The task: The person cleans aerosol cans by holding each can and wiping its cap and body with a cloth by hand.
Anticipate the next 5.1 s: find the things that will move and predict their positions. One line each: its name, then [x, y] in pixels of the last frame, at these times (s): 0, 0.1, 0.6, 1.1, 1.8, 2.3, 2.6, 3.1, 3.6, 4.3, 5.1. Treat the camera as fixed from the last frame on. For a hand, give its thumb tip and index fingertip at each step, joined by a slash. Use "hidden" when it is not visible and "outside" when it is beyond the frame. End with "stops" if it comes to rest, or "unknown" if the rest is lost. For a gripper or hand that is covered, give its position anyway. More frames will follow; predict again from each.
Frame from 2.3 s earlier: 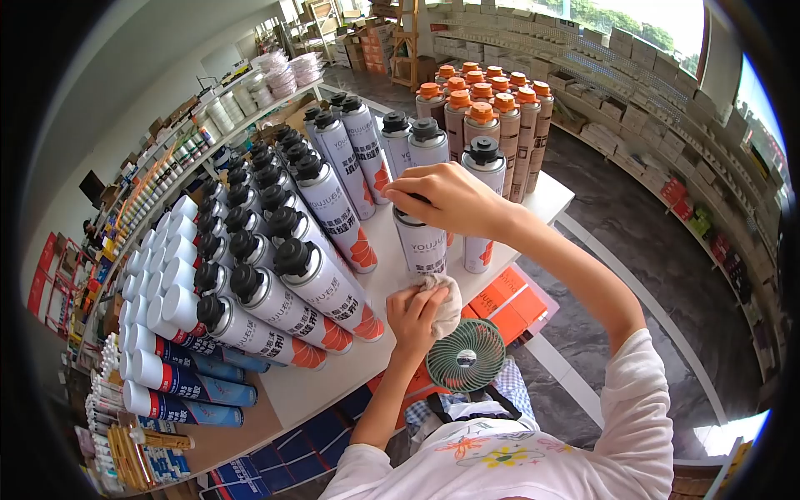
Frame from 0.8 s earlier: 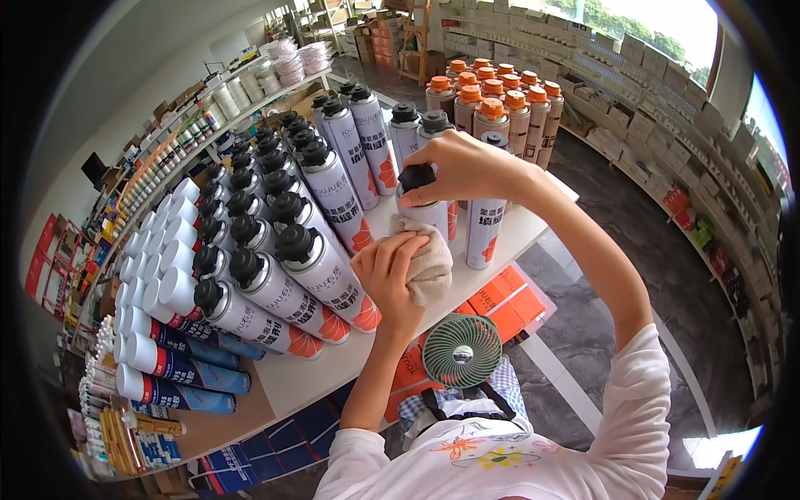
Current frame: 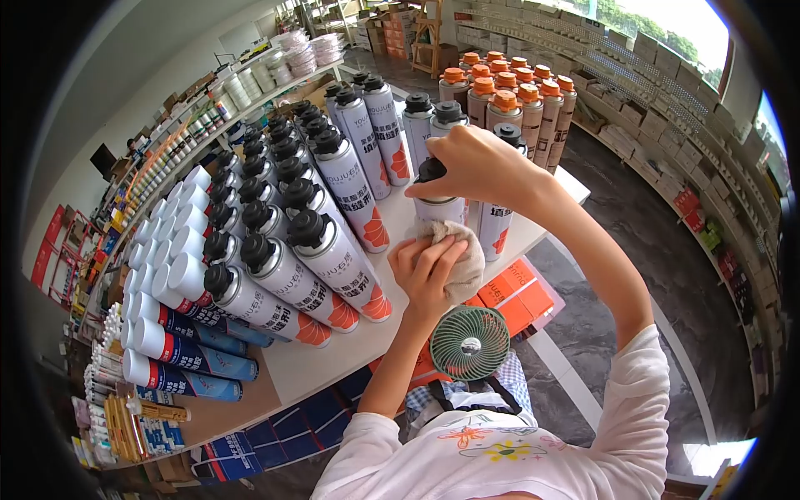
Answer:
beige cleaning cloth: [458, 260] [457, 276] [454, 252] [455, 273] [438, 243] [424, 280] [442, 263] [452, 274] [455, 251] [451, 256] [448, 236]
left hand: [466, 262]/[462, 244] [464, 275]/[460, 260] [466, 254]/[454, 230] [464, 274]/[459, 255] [448, 243]/[437, 223] [429, 273]/[422, 259] [450, 262]/[445, 245] [454, 268]/[458, 256] [462, 253]/[456, 236] [459, 256]/[453, 237] [448, 236]/[456, 216]
right hand: [411, 198]/[452, 168] [422, 197]/[454, 169] [433, 195]/[424, 171] [418, 196]/[413, 162] [405, 190]/[444, 169] [433, 190]/[426, 162] [436, 192]/[410, 159] [416, 187]/[423, 163] [418, 172]/[453, 164] [436, 180]/[414, 153] [421, 185]/[426, 160]

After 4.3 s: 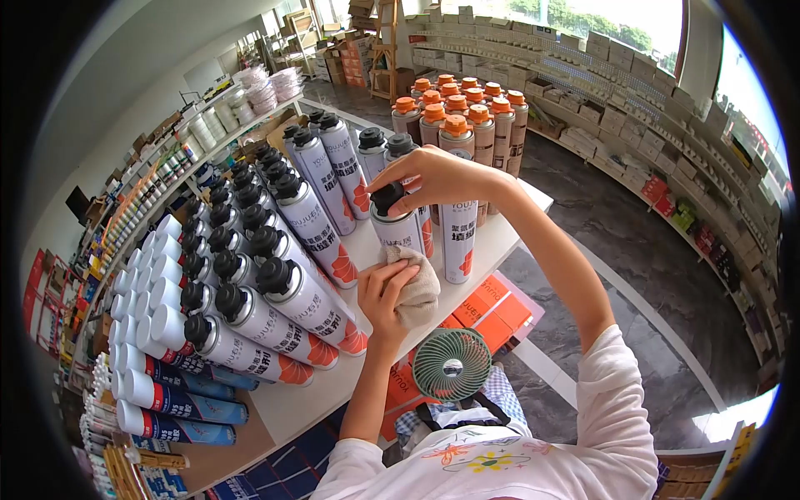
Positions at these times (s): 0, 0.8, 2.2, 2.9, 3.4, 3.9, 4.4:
beige cleaning cloth: [415, 286] [394, 274] [393, 283] [405, 291] [420, 322] [387, 355] [398, 337]
white aerosol can with black cap: [399, 236] [398, 241] [394, 243] [397, 241] [398, 247] [401, 255] [401, 255]
left hand: [423, 285]/[415, 268] [409, 269]/[414, 249] [415, 284]/[417, 265] [416, 290]/[422, 274] [422, 321]/[428, 306] [398, 356]/[391, 341] [387, 354]/[393, 330]
right hand: [391, 217]/[367, 192] [377, 223]/[381, 197] [371, 214]/[389, 199] [370, 215]/[400, 202] [371, 215]/[399, 201] [426, 246]/[431, 222] [432, 306]/[433, 291]

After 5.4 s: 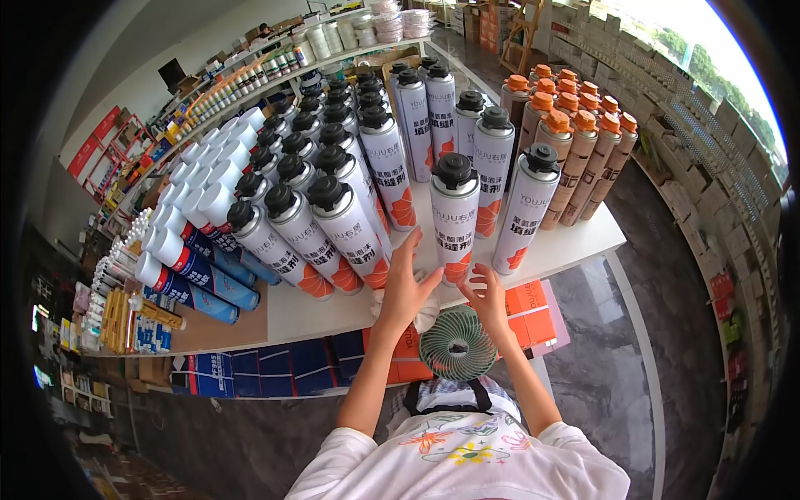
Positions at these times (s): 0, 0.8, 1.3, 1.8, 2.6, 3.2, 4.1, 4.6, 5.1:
white aerosol can with black cap: [455, 221] [428, 199] [406, 192] [395, 188] stops
white aerosol can with black cap: [526, 210] [526, 210] [526, 210] [526, 210] [526, 210] [526, 205] [507, 209] [476, 219] [475, 226]
left hand: [444, 274]/[424, 235] [446, 244]/[417, 218] [427, 244]/[392, 216] [424, 237]/[387, 213] [433, 258]/[433, 240] [507, 265]/[499, 221] [505, 263]/[493, 237] [473, 278]/[466, 248] [422, 320]/[418, 273]
right hand: [460, 284]/[472, 267] [442, 261]/[447, 239] [430, 251]/[426, 228] [421, 244]/[418, 223] [437, 258]/[447, 237] [515, 256]/[543, 243] [493, 266]/[514, 248] [463, 289]/[487, 263] [461, 305]/[469, 291]

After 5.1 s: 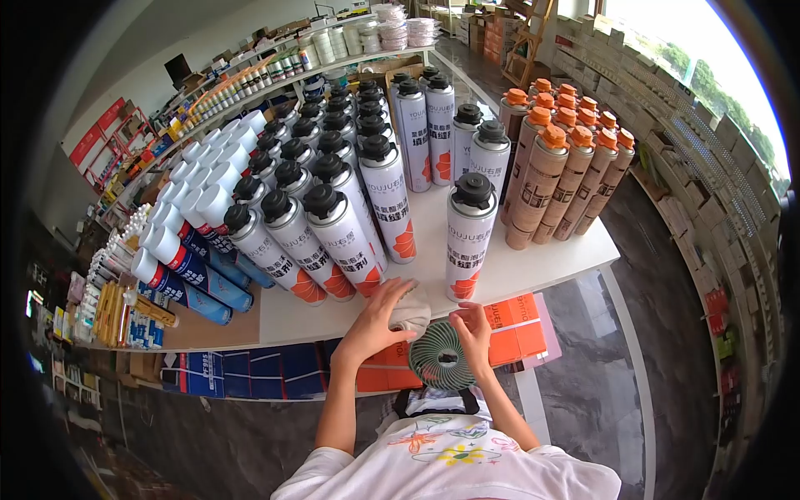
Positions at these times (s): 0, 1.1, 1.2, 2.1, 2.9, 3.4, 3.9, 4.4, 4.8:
beige cleaning cloth: [408, 312] [374, 185] [403, 137] [506, 199] [504, 176] [505, 165] [489, 174] [496, 163] [464, 162]
left hand: [412, 330]/[410, 283] [384, 232]/[364, 167] [393, 179]/[417, 116] [492, 213]/[516, 195] [488, 212]/[514, 189] [504, 192]/[504, 160] [483, 223]/[509, 186] [490, 198]/[494, 166] [470, 198]/[465, 160]
right hand: [452, 316]/[461, 303] [481, 292]/[494, 265] [477, 273]/[496, 241] [449, 233]/[481, 197] [456, 243]/[483, 207] [453, 232]/[490, 198] [467, 228]/[489, 202] [458, 238]/[492, 206] [449, 236]/[496, 200]

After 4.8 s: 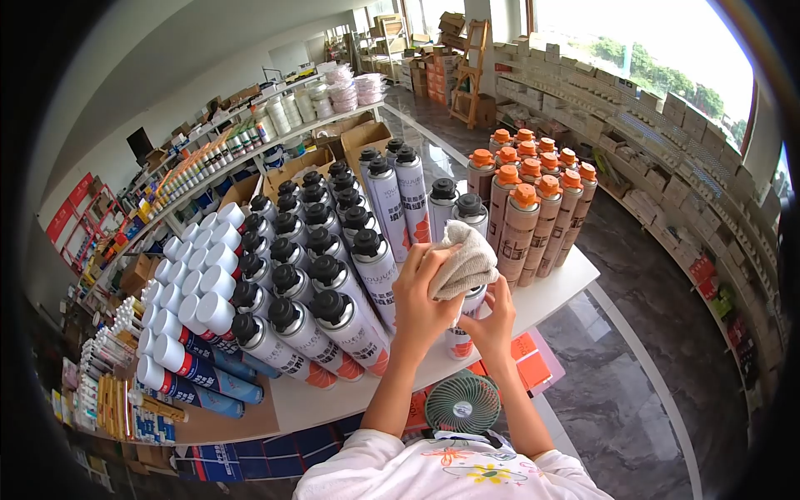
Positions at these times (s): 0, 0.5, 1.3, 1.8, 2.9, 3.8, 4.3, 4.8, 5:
beige cleaning cloth: [462, 262] [495, 262] [485, 272] [475, 251] [429, 279] [426, 302] [428, 310] [438, 303] [437, 311]
left hand: [466, 281]/[457, 251] [486, 281]/[488, 249] [482, 301]/[501, 272] [479, 262]/[467, 234] [444, 275]/[426, 261] [455, 322]/[427, 289] [443, 308]/[422, 293] [447, 308]/[439, 288] [444, 307]/[438, 287]
right hand: [448, 311]/[483, 269] [454, 310]/[478, 275] [462, 299]/[479, 271] [444, 307]/[478, 274] [444, 306]/[480, 273] [448, 317]/[470, 272] [454, 317]/[471, 262] stops

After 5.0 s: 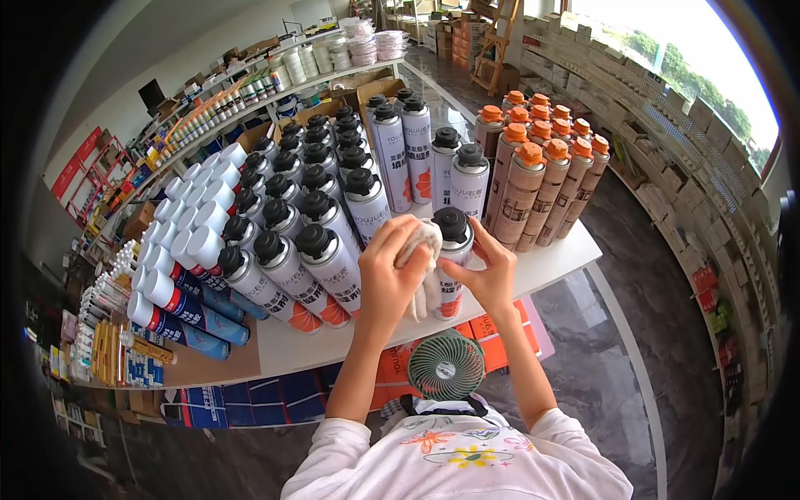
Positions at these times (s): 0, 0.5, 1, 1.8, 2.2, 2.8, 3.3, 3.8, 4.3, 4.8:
beige cleaning cloth: [421, 255] [422, 247] [420, 246] [394, 282] [402, 267] [405, 245] [411, 238] [405, 227] [412, 227] [399, 230]
left hand: [429, 252]/[425, 230] [428, 252]/[428, 229] [428, 253]/[430, 230] [388, 265]/[385, 245] [404, 261]/[397, 238] [410, 248]/[408, 222] [422, 262]/[429, 239] [422, 260]/[432, 238] [422, 257]/[434, 234] [430, 269]/[444, 251]
right hand: [440, 262]/[469, 213] [440, 262]/[467, 213] [438, 262]/[468, 214] [447, 270]/[460, 212] [428, 273]/[455, 235] [431, 281]/[445, 231] [429, 277]/[456, 230] [428, 273]/[460, 230] [430, 270]/[460, 228] [432, 268]/[461, 228]

